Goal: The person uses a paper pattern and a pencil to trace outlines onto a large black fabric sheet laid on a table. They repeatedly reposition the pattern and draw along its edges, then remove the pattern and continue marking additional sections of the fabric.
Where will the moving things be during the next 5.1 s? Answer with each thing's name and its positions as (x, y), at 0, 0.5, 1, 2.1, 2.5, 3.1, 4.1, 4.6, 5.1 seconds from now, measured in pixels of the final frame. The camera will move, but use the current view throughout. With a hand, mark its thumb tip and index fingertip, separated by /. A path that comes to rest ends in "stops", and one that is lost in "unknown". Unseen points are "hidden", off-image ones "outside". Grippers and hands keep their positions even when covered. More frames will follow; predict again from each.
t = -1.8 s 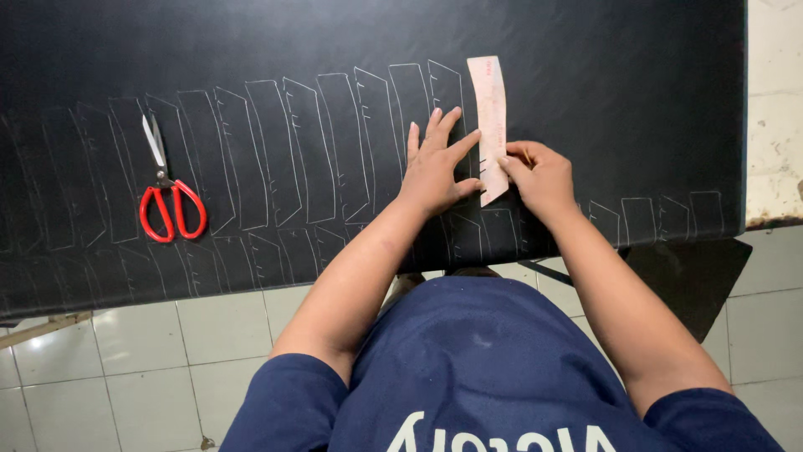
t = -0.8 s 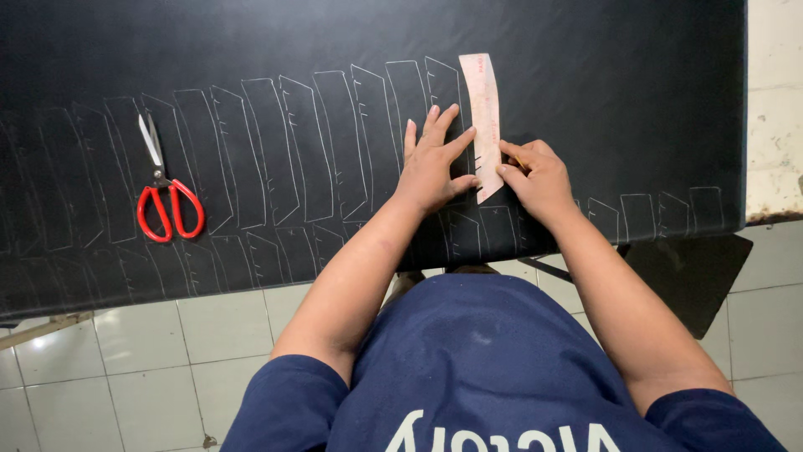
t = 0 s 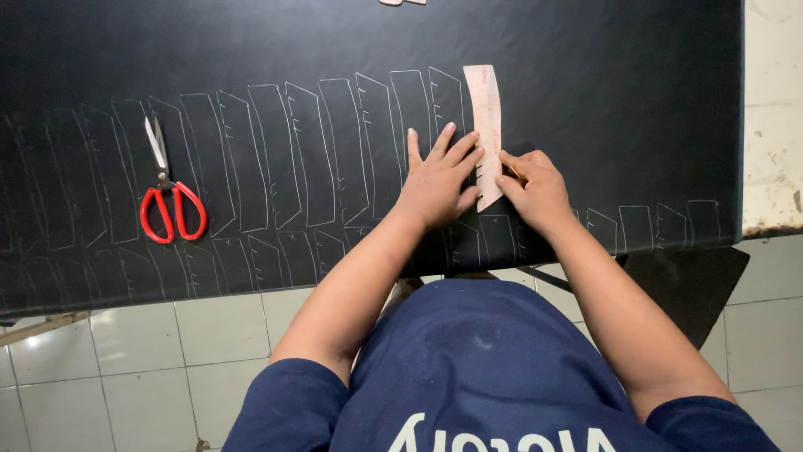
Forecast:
pale pink notched paper pattern: (488, 137) (486, 120) (486, 134) stops
thin gold marking pencil: (513, 169) (480, 150) (475, 90) (504, 58) (509, 145) (516, 195) (491, 195) (491, 173) (505, 161)
left hand: (477, 193)/(481, 150) (495, 186)/(488, 166) (497, 178)/(492, 151) (496, 179)/(493, 141) (481, 179)/(489, 144) (480, 191)/(491, 150) (479, 162)/(489, 156) stops
right hand: (501, 180)/(501, 155) (478, 141)/(480, 143) (471, 91)/(475, 91) (499, 49)/(504, 48) (516, 146)/(516, 142) (517, 197)/(518, 192) (492, 198)/(493, 194) (492, 175)/(491, 170) (501, 162)/(501, 164)

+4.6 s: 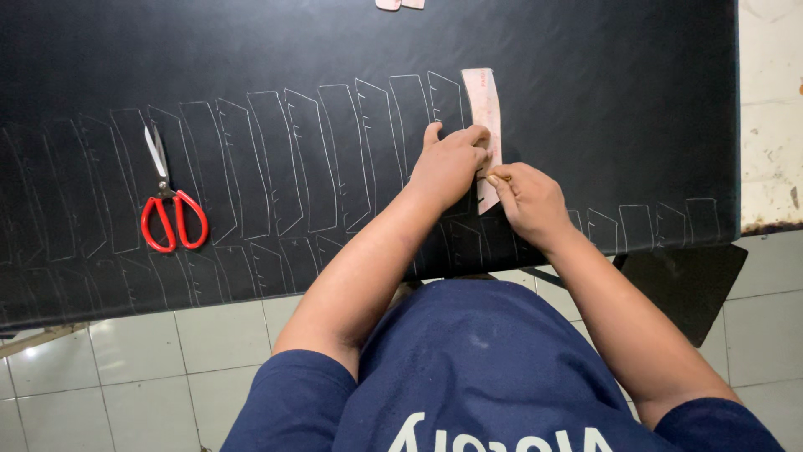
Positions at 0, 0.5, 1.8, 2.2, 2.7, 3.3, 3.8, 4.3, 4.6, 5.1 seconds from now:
pale pink notched paper pattern: (491, 139) (490, 140) (517, 128) (516, 132) (517, 134) (516, 135) (516, 135) (512, 134) (509, 127) (516, 132)
thin gold marking pencil: (492, 177) (505, 164) (551, 146) (549, 160) (548, 164) (549, 165) (547, 167) (526, 155) (513, 147) (509, 105)
left hand: (482, 161)/(485, 161) (476, 162)/(486, 161) (501, 176)/(499, 130) (504, 181)/(503, 135) (506, 182)/(503, 137) (505, 184)/(504, 139) (504, 183)/(503, 137) (515, 186)/(513, 169) (520, 186)/(510, 154) (525, 176)/(522, 145)
right hand: (493, 179)/(492, 174) (501, 166)/(502, 167) (526, 156)/(531, 142) (533, 168)/(531, 145) (532, 171)/(531, 148) (532, 172)/(531, 150) (531, 172)/(529, 150) (543, 129)/(537, 125) (511, 140)/(512, 140) (513, 96)/(515, 96)

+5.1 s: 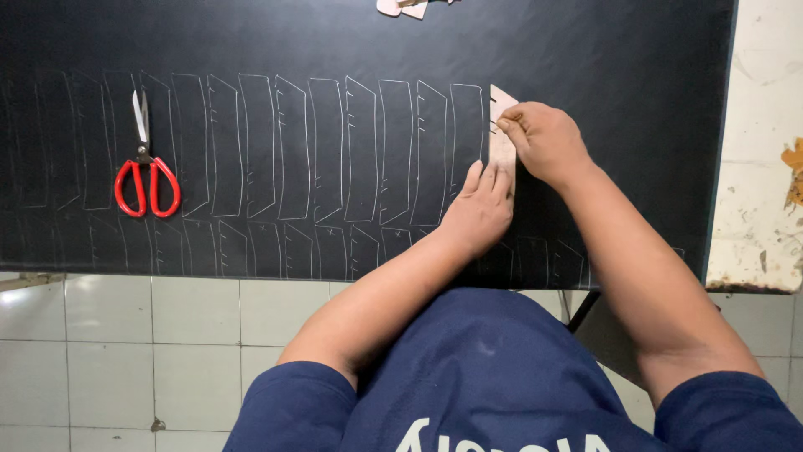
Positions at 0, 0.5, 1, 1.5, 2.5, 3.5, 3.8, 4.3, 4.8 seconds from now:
pale pink notched paper pattern: (502, 154) (502, 155) (504, 156) (503, 157) (503, 157) (506, 158) (505, 157) (508, 151) (530, 161)
thin gold marking pencil: (498, 127) (502, 117) (502, 99) (503, 80) (522, 206) (498, 222) (507, 183) (545, 204) (572, 196)
left hand: (505, 199)/(507, 168) (503, 202)/(506, 178) (497, 202)/(501, 195) (496, 204)/(501, 195) (490, 196)/(503, 184) (491, 176)/(505, 174) (485, 174)/(500, 170) (500, 194)/(487, 181) (510, 186)/(520, 136)
right hand: (502, 119)/(505, 119) (503, 107)/(507, 108) (502, 92)/(505, 92) (500, 79)/(503, 78) (524, 210)/(526, 205) (495, 225)/(494, 221) (504, 187)/(503, 180) (535, 205)/(518, 206) (552, 203)/(544, 204)

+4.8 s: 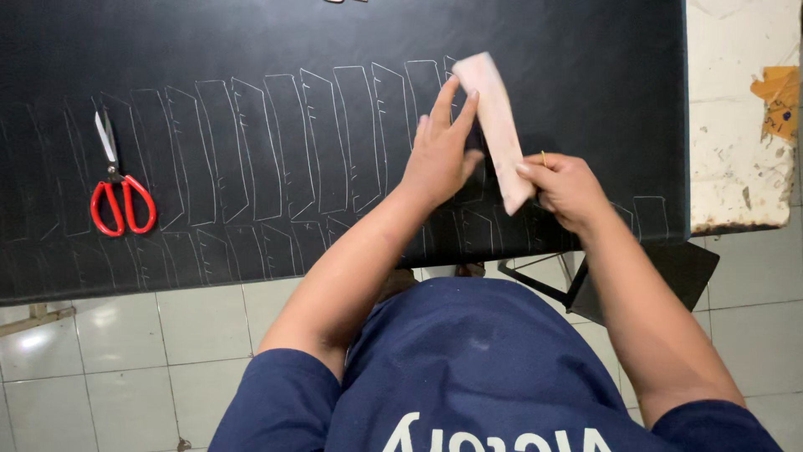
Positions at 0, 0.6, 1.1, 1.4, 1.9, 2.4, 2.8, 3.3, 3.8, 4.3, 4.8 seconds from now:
thin gold marking pencil: (543, 158) (532, 170) (532, 171) (532, 172) (529, 175) (510, 158) (494, 144) (489, 53) (506, 45) (527, 109) (536, 188)
left hand: (477, 156)/(479, 103) (491, 189)/(489, 131) unknown
right hand: (523, 168)/(517, 171) (513, 171)/(518, 153) (515, 173)/(517, 154) (514, 173)/(518, 154) (514, 174)/(518, 156) (537, 111)/(533, 110) (492, 136)/(496, 136) (484, 52)/(488, 51) (498, 43)/(502, 45) (530, 103)/(532, 102) (537, 188)/(536, 185)

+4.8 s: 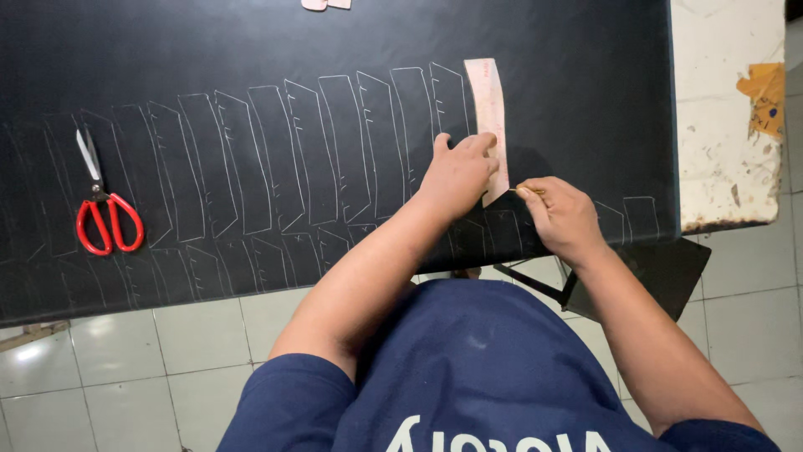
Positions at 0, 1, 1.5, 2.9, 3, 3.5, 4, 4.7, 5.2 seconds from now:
pale pink notched paper pattern: (491, 129) (494, 130) (493, 129) (529, 135) (526, 132) (518, 126) stops
thin gold marking pencil: (522, 191) (499, 188) (499, 165) (571, 158) (570, 154) (552, 161) stops
left hand: (483, 177)/(491, 172) (481, 168)/(488, 171) (476, 162)/(481, 172) (511, 159)/(510, 109) (511, 171)/(507, 121) (506, 168)/(504, 123) (507, 168)/(503, 120) (505, 169)/(509, 140) (506, 168)/(512, 140)
right hand: (523, 192)/(522, 188) (496, 192)/(495, 188) (495, 167)/(493, 164) (551, 167)/(545, 167) (539, 158)/(545, 148) (534, 163)/(534, 148) (532, 171)/(533, 147) stops

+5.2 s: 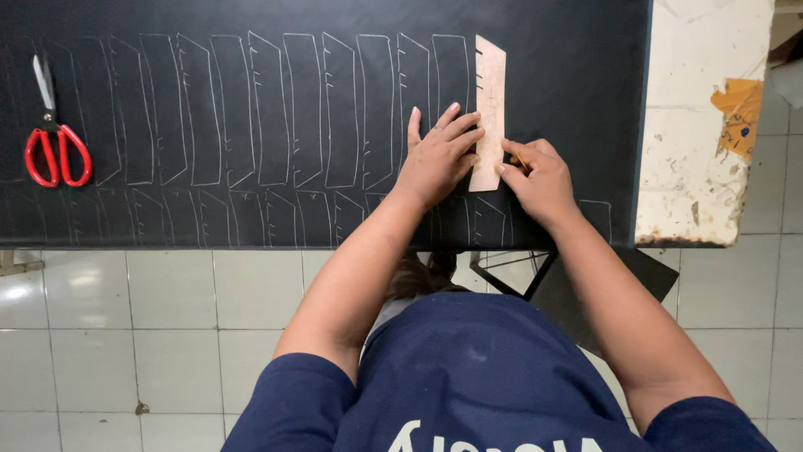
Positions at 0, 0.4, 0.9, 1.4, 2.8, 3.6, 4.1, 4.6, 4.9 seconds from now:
thin gold marking pencil: (519, 161) (504, 128) (483, 81) (482, 70) (513, 43) (509, 190) (481, 190) (488, 141) (519, 141)
left hand: (473, 159)/(483, 130) (485, 166)/(489, 151) (491, 163)/(489, 139) (492, 159)/(491, 139) (484, 154)/(490, 140) (480, 153)/(490, 126) (475, 159)/(485, 129) (469, 134)/(483, 129) (450, 139)/(484, 121)
right hand: (503, 169)/(504, 144) (506, 92)/(508, 90) (479, 75)/(485, 75) (482, 59)/(488, 60) (509, 34)/(514, 37) (511, 194)/(512, 189) (480, 195)/(478, 189) (486, 148)/(485, 138) (522, 137)/(516, 145)

